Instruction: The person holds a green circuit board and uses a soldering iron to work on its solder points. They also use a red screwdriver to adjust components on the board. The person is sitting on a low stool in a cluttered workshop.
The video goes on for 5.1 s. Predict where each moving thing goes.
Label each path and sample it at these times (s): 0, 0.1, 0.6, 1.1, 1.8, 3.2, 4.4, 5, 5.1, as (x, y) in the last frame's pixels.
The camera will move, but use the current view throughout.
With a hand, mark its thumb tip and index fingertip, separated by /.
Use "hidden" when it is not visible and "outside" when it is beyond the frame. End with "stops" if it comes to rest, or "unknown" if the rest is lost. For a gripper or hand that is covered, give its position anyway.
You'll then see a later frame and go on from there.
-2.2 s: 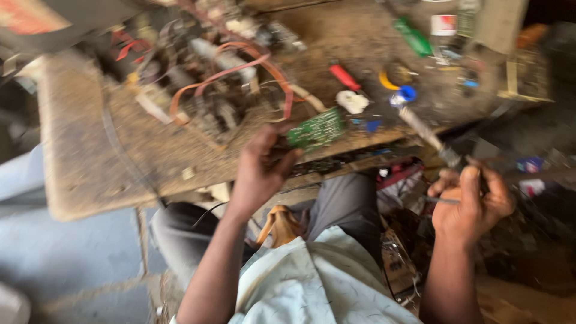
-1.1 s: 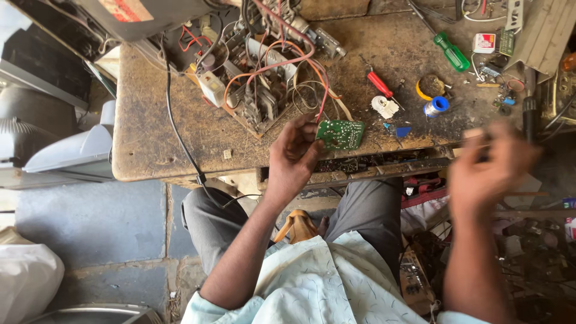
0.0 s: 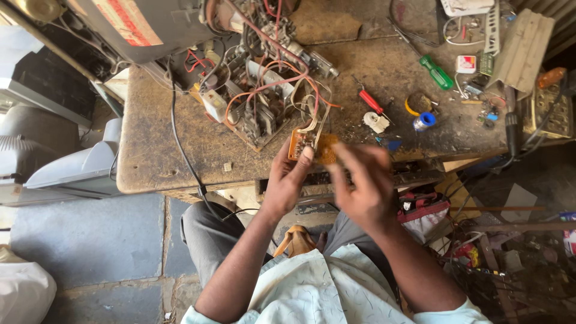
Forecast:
white plastic tube socket: (375, 122) (375, 122) (382, 114) (342, 147) (331, 150) stops
left hand: (312, 153)/(309, 128) (301, 146)/(308, 129) (294, 141)/(309, 125) (299, 142)/(317, 139) stops
right hand: (332, 164)/(340, 147) (353, 143)/(365, 125) (382, 123)/(388, 110) (348, 154)/(348, 140) (335, 163)/(338, 147) (335, 163)/(333, 147) (333, 164)/(330, 147) (331, 165)/(331, 147) (329, 167)/(329, 148)

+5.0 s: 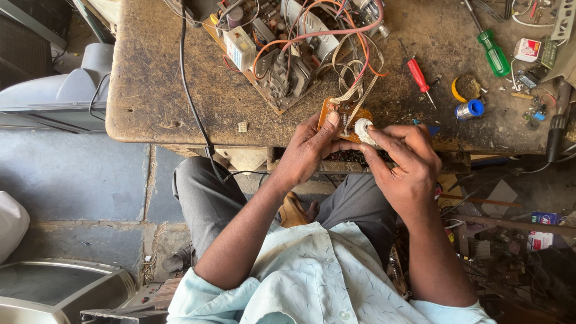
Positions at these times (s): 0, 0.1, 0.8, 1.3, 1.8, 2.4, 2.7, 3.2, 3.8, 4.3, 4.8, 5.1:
white plastic tube socket: (364, 131) (364, 131) (364, 132) (364, 132) (362, 133) (361, 135) (359, 137) (358, 136) (356, 135) (356, 137) (358, 140) (361, 142)
left hand: (332, 115)/(350, 113) (332, 115)/(351, 113) (335, 118)/(353, 116) (333, 119)/(354, 116) (331, 121)/(354, 117) (353, 148)/(356, 121) (352, 146)/(354, 120) (351, 146)/(353, 119) (351, 147)/(353, 127) stops
right hand: (364, 148)/(372, 128) (361, 149)/(369, 128) (362, 150)/(367, 133) (363, 150)/(369, 133) (359, 147)/(363, 134) (363, 144)/(364, 140) (359, 145)/(370, 138) (358, 144)/(368, 132) (359, 144)/(366, 132) (360, 147)/(369, 132) (359, 149)/(370, 134) (361, 153)/(373, 128)

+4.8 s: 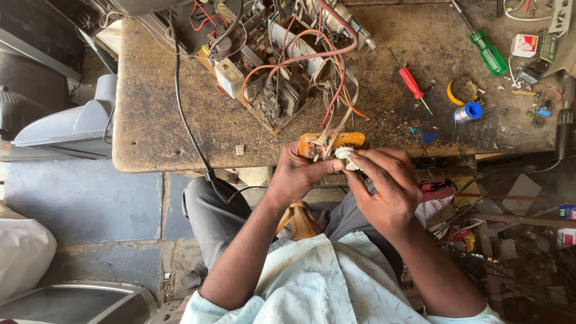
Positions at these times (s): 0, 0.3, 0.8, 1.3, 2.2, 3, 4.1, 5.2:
small green and orange circuit board: (331, 143) (332, 147) (334, 148) (334, 149) (333, 143) (336, 143) (387, 132) (361, 135)
white plastic tube socket: (347, 157) (350, 160) (350, 160) (351, 160) (350, 157) (357, 157) (359, 153) hidden
left hand: (340, 166)/(343, 148) (342, 168)/(345, 147) (342, 169)/(345, 140) (344, 168)/(345, 138) (340, 164)/(341, 145) (350, 159)/(348, 144) (362, 160)/(351, 109) (338, 149)/(337, 106)
right hand: (348, 167)/(355, 154) (351, 170)/(358, 147) (349, 170)/(355, 146) (349, 170)/(354, 148) (355, 165)/(376, 138) (348, 172)/(367, 147) (375, 157)/(372, 141) (452, 113)/(465, 102)

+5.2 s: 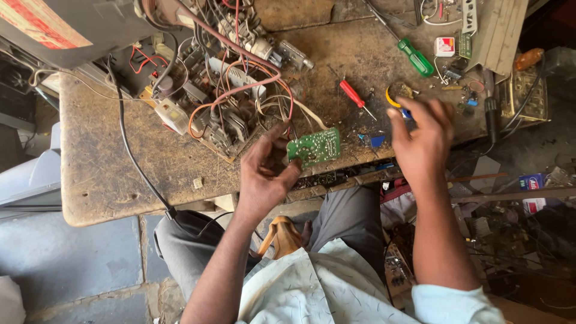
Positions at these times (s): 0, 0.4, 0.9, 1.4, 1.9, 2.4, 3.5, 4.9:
red screwdriver: (353, 95) (352, 85) (448, 77) (438, 84) (430, 83) (434, 75) (364, 160) (352, 165)
left hand: (295, 164)/(286, 125) (290, 162)/(277, 129) (297, 168)/(296, 134) (299, 170)/(307, 140) (299, 167)/(307, 139) (299, 167)/(303, 138) (301, 166)/(307, 137) (306, 168)/(310, 135)
right hand: (393, 112)/(401, 101) (359, 96)/(367, 88) (434, 82)/(437, 72) (427, 93)/(437, 79) (426, 98)/(434, 76) (426, 85)/(442, 71) (363, 164)/(365, 151) (347, 169)/(350, 156)

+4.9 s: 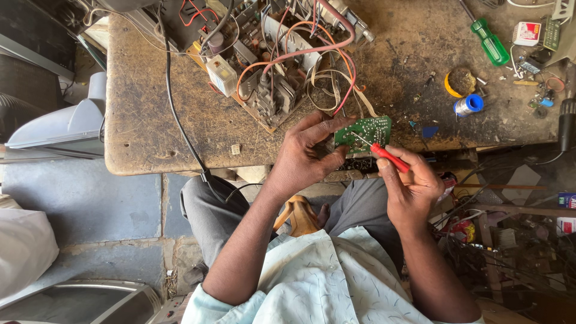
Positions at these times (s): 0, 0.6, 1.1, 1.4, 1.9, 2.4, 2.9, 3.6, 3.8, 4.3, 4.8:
red screwdriver: (390, 157) (394, 162) (385, 162) (384, 161) (482, 155) (503, 80) (488, 83) (512, 66) (543, 75) (401, 159) (390, 162)
left hand: (341, 153)/(352, 119) (341, 152)/(352, 117) (348, 159)/(354, 118) (347, 159)/(352, 119) (343, 160)/(349, 122) (343, 159)/(351, 121) (346, 161)/(353, 121) (345, 159)/(350, 117) (346, 160)/(351, 116) (349, 161)/(353, 115) (352, 162)/(356, 115)
right hand: (383, 161)/(388, 147) (389, 165)/(392, 154) (379, 165)/(386, 152) (379, 164)/(384, 151) (466, 147)/(484, 143) (494, 89)/(516, 68) (480, 91)/(498, 68) (500, 76)/(523, 51) (519, 79)/(555, 61) (391, 164)/(409, 152) (379, 163)/(392, 154)

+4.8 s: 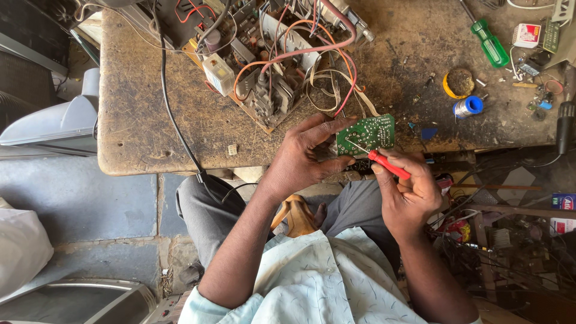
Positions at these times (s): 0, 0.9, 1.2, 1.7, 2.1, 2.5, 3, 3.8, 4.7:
red screwdriver: (389, 165) (399, 170) (403, 168) (386, 170) (380, 172) (392, 177) (423, 144) (408, 149) (408, 145)
left hand: (351, 164)/(355, 118) (350, 166)/(355, 117) (351, 166)/(355, 117) (350, 167)/(357, 116) (352, 168)/(355, 118) (352, 165)/(357, 117) (348, 159)/(334, 98) (332, 149)/(331, 113) (335, 151)/(335, 110)
right hand: (378, 166)/(392, 157) (387, 170)/(401, 162) (391, 169)/(405, 160) (374, 170)/(390, 162) (367, 172)/(380, 165) (385, 173)/(394, 168) (394, 141)/(416, 119) (372, 140)/(392, 119) (371, 139)/(392, 116)

